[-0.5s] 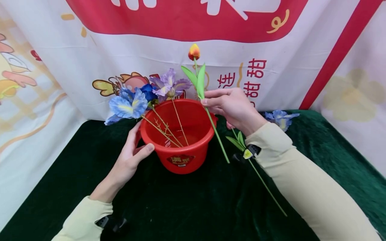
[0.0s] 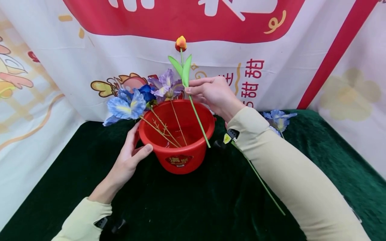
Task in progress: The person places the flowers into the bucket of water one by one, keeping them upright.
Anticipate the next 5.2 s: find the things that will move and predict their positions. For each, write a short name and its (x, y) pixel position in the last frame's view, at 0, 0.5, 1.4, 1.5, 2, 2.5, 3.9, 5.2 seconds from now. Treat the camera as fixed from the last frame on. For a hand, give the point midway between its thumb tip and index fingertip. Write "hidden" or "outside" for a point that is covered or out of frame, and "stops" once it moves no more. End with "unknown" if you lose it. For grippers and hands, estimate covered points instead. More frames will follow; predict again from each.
yellow-orange tulip: (186, 81) (181, 72) (180, 85) (177, 89) (167, 101) (166, 109) (167, 113) (167, 113)
right hand: (182, 86) (178, 77) (178, 92) (176, 95) (167, 109) (168, 118) (199, 101) (241, 145)

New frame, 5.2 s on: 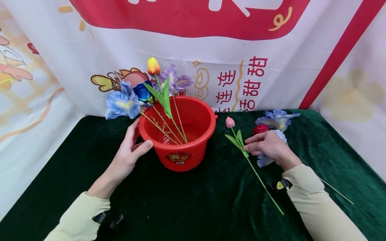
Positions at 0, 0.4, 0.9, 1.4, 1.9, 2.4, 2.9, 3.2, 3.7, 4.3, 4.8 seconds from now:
pink tulip: (244, 152) (244, 152) (243, 152) (242, 152) (242, 151) (240, 144) (239, 142) (238, 141) (236, 136) (221, 103) (197, 84)
right hand: (241, 144) (240, 148) (240, 151) (240, 151) (239, 150) (237, 142) (236, 138) (236, 137) (233, 132) (218, 99) (194, 82)

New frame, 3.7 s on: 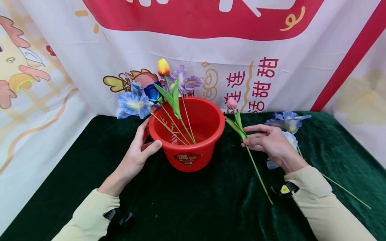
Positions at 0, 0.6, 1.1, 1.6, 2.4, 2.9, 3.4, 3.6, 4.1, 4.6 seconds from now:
pink tulip: (244, 137) (230, 105) (206, 85) (192, 73) (186, 68) (182, 62) (175, 85) (173, 102) (172, 115) (173, 119)
right hand: (241, 133) (227, 100) (203, 83) (188, 72) (183, 67) (179, 62) (173, 85) (170, 102) (171, 116) (175, 117)

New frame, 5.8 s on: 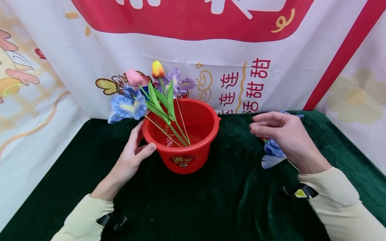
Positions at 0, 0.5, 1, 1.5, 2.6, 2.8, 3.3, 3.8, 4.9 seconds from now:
light blue iris: (276, 151) (276, 151) (276, 151) (276, 151) (275, 146) (274, 142) (269, 135) (259, 132) (240, 94)
right hand: (250, 122) (276, 137) (289, 146) (299, 156) (294, 158) (291, 156) (281, 152) (270, 150) (243, 114)

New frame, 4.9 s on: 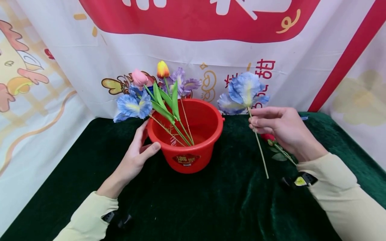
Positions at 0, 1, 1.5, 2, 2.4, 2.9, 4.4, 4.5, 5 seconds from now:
light blue iris: (245, 94) (198, 61) (190, 58) (187, 75) (187, 78) (193, 83) (196, 89) stops
right hand: (247, 114) (201, 84) (191, 83) (190, 98) (190, 103) (190, 103) (245, 111) (252, 115) (272, 133)

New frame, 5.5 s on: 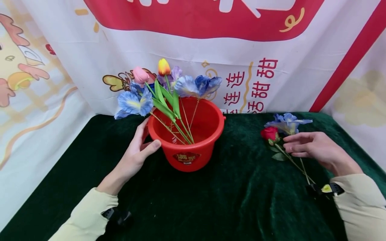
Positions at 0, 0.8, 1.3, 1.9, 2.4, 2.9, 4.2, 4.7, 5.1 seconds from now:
red rose: (270, 135) (270, 135) (271, 136) (259, 126) (254, 118) (254, 112) (231, 61) (232, 57) (231, 64)
right hand: (283, 141) (282, 152) (283, 154) (272, 143) (264, 137) (254, 135) (222, 84) (219, 84) (217, 93)

